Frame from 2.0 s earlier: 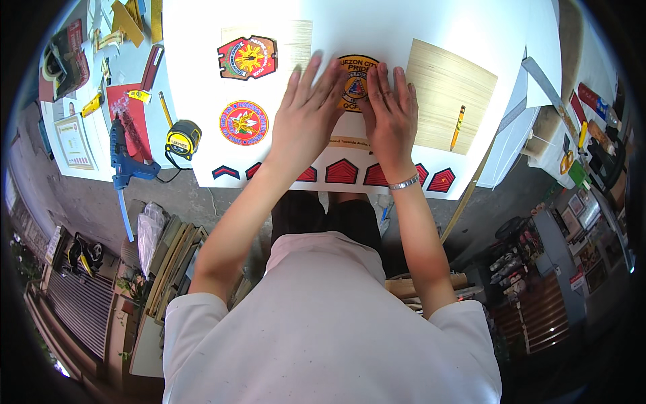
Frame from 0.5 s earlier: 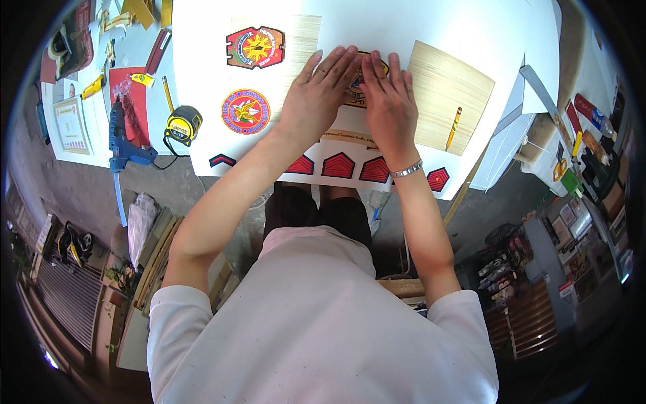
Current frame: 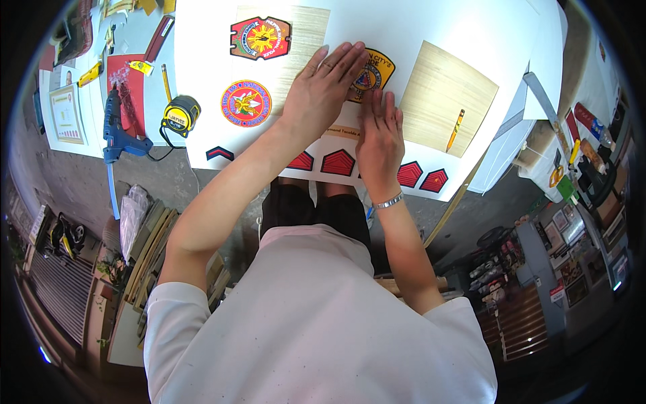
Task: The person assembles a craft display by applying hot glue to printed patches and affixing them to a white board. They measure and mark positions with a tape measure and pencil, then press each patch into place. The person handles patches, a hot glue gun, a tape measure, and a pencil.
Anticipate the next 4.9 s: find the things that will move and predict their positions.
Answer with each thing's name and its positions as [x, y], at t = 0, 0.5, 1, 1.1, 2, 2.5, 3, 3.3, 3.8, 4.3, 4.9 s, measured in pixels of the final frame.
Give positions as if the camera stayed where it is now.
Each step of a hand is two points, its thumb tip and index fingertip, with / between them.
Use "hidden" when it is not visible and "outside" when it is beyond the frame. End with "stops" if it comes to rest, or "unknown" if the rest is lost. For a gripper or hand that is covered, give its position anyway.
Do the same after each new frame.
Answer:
left hand: [352, 89]/[364, 55] [345, 96]/[355, 55] [344, 95]/[354, 54] [344, 94]/[355, 54] [346, 95]/[343, 42] [329, 93]/[349, 52] [341, 89]/[351, 51] [343, 89]/[353, 50] [343, 90]/[353, 51] [343, 94]/[352, 53] unknown
right hand: [362, 116]/[366, 91] [362, 79]/[363, 53] [360, 120]/[356, 91] [360, 122]/[358, 94] [356, 84]/[346, 55] [344, 111]/[340, 85] [359, 120]/[352, 95] [366, 126]/[361, 100] [369, 120]/[366, 93] [374, 78]/[372, 51] [375, 120]/[372, 89]

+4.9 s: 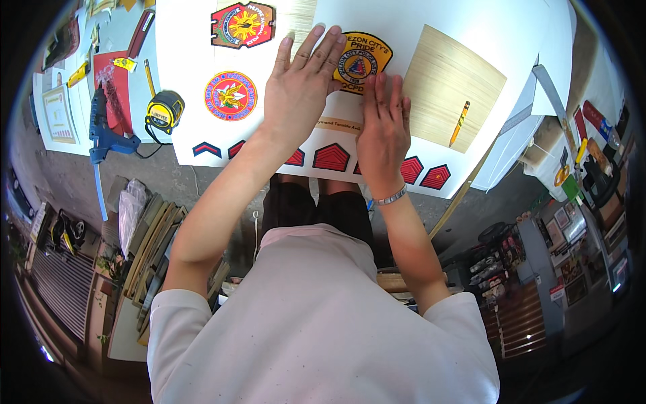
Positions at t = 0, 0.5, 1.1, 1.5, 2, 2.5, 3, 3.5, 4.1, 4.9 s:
right hand: [371, 111]/[368, 78] [372, 72]/[383, 43] [346, 75]/[337, 45] [343, 98]/[334, 69] [365, 116]/[363, 89] [357, 90]/[359, 61] [354, 91]/[352, 62] [352, 87]/[350, 58] [348, 69]/[346, 38] [365, 103]/[369, 75]

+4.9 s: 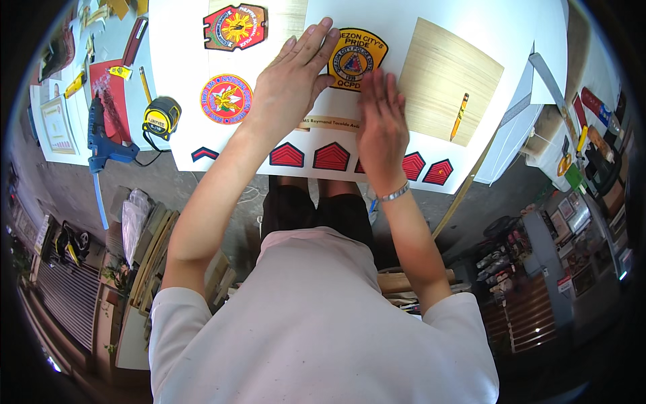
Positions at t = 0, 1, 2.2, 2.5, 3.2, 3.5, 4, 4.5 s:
left hand: [331, 77]/[339, 31] [337, 77]/[342, 32] [339, 80]/[343, 29] [336, 83]/[341, 35] [326, 59]/[320, 13] [334, 70]/[339, 28] [292, 136]/[287, 117] [235, 184]/[237, 194]
right hand: [363, 100]/[366, 72] [356, 113]/[351, 84] [351, 64]/[347, 34] [366, 68]/[365, 38] [339, 71]/[334, 41] [339, 115]/[334, 88] [333, 82]/[345, 58] [411, 121]/[415, 114]

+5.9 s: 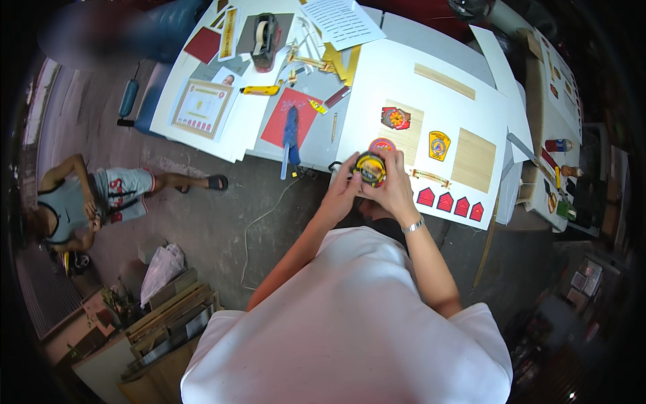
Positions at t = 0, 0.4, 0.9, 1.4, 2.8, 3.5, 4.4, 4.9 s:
yellow and black tape measure: [370, 169] [389, 153] [384, 99] hidden [351, 54] [351, 53] [380, 60] [344, 78]
yellow pencil with black markings: hidden [426, 164] [429, 102] [428, 65] [418, 64] [418, 63] [475, 100] hidden
left hand: [357, 175]/[357, 159] [399, 160]/[389, 141] [397, 102]/[374, 84] [370, 50]/[352, 42] [370, 56]/[347, 44] [371, 56]/[348, 43] [397, 66]/[368, 47] [330, 79]/[348, 70]
right hand: [363, 179]/[378, 149] [406, 159]/[402, 146] [408, 108]/[407, 97] [424, 67]/[424, 68] [413, 71]/[414, 69] [414, 70]/[411, 69] [483, 98]/[477, 95] [409, 97]/[404, 97]

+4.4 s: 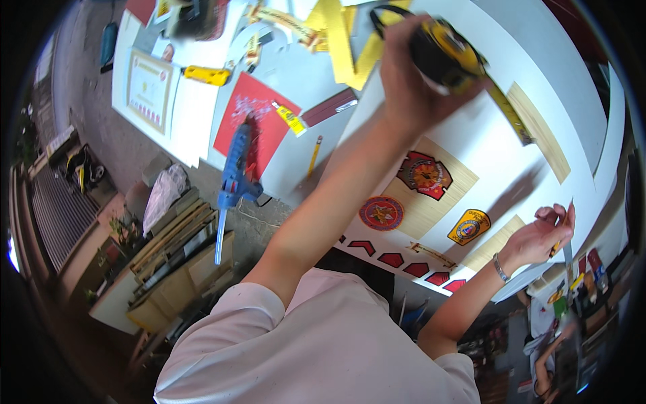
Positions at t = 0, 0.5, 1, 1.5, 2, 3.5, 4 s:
yellow and black tape measure: [446, 55] [340, 86] [304, 150] [271, 242] [252, 282] [423, 66] [431, 36]
yellow pencil with black markings: [555, 247] hidden hidden hidden [465, 156] hidden [529, 122]
red shield-shaped police patch: [425, 175] [425, 175] [425, 175] [425, 175] [430, 156] [486, 68] [484, 66]
left hand: [478, 86]/[424, 27] [303, 92]/[356, 67] [259, 154]/[317, 123] [279, 250]/[282, 227] [269, 294]/[257, 269] [453, 79]/[413, 40] [459, 55]/[405, 9]
right hand: [571, 232]/[569, 205] [464, 173]/[459, 158] [352, 199]/[351, 195] [455, 265]/[451, 265] [453, 150]/[462, 157] [485, 81]/[497, 58] [504, 100]/[507, 87]

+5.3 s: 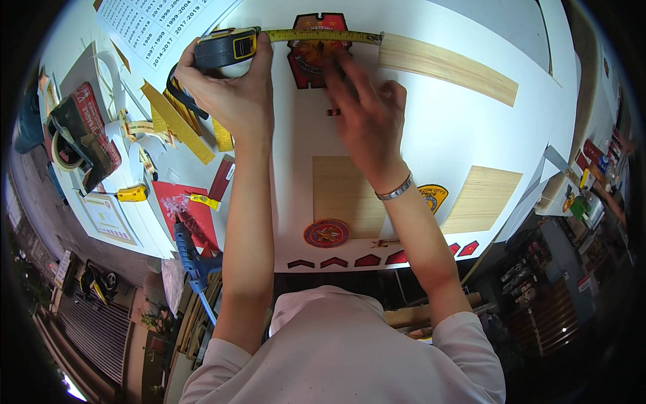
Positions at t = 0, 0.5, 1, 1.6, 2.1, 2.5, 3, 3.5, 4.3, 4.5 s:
yellow and black tape measure: [227, 48] [228, 49] [229, 49] [222, 79] [224, 91] stops
red shield-shaped police patch: [319, 50] [316, 47] [316, 47] [318, 46] [323, 37] [325, 36] [323, 47] stops
left hand: [272, 38]/[204, 42] [272, 38]/[205, 42] [264, 40]/[204, 44] [268, 71]/[197, 66] [297, 74]/[323, 29] [302, 66]/[318, 36] [297, 71]/[323, 33] [289, 72]/[327, 27] stops
right hand: [337, 92]/[325, 64] [337, 89]/[321, 63] [337, 90]/[320, 62] [341, 96]/[323, 60] [341, 94]/[323, 62] [346, 93]/[324, 60] [361, 56]/[334, 20] stops

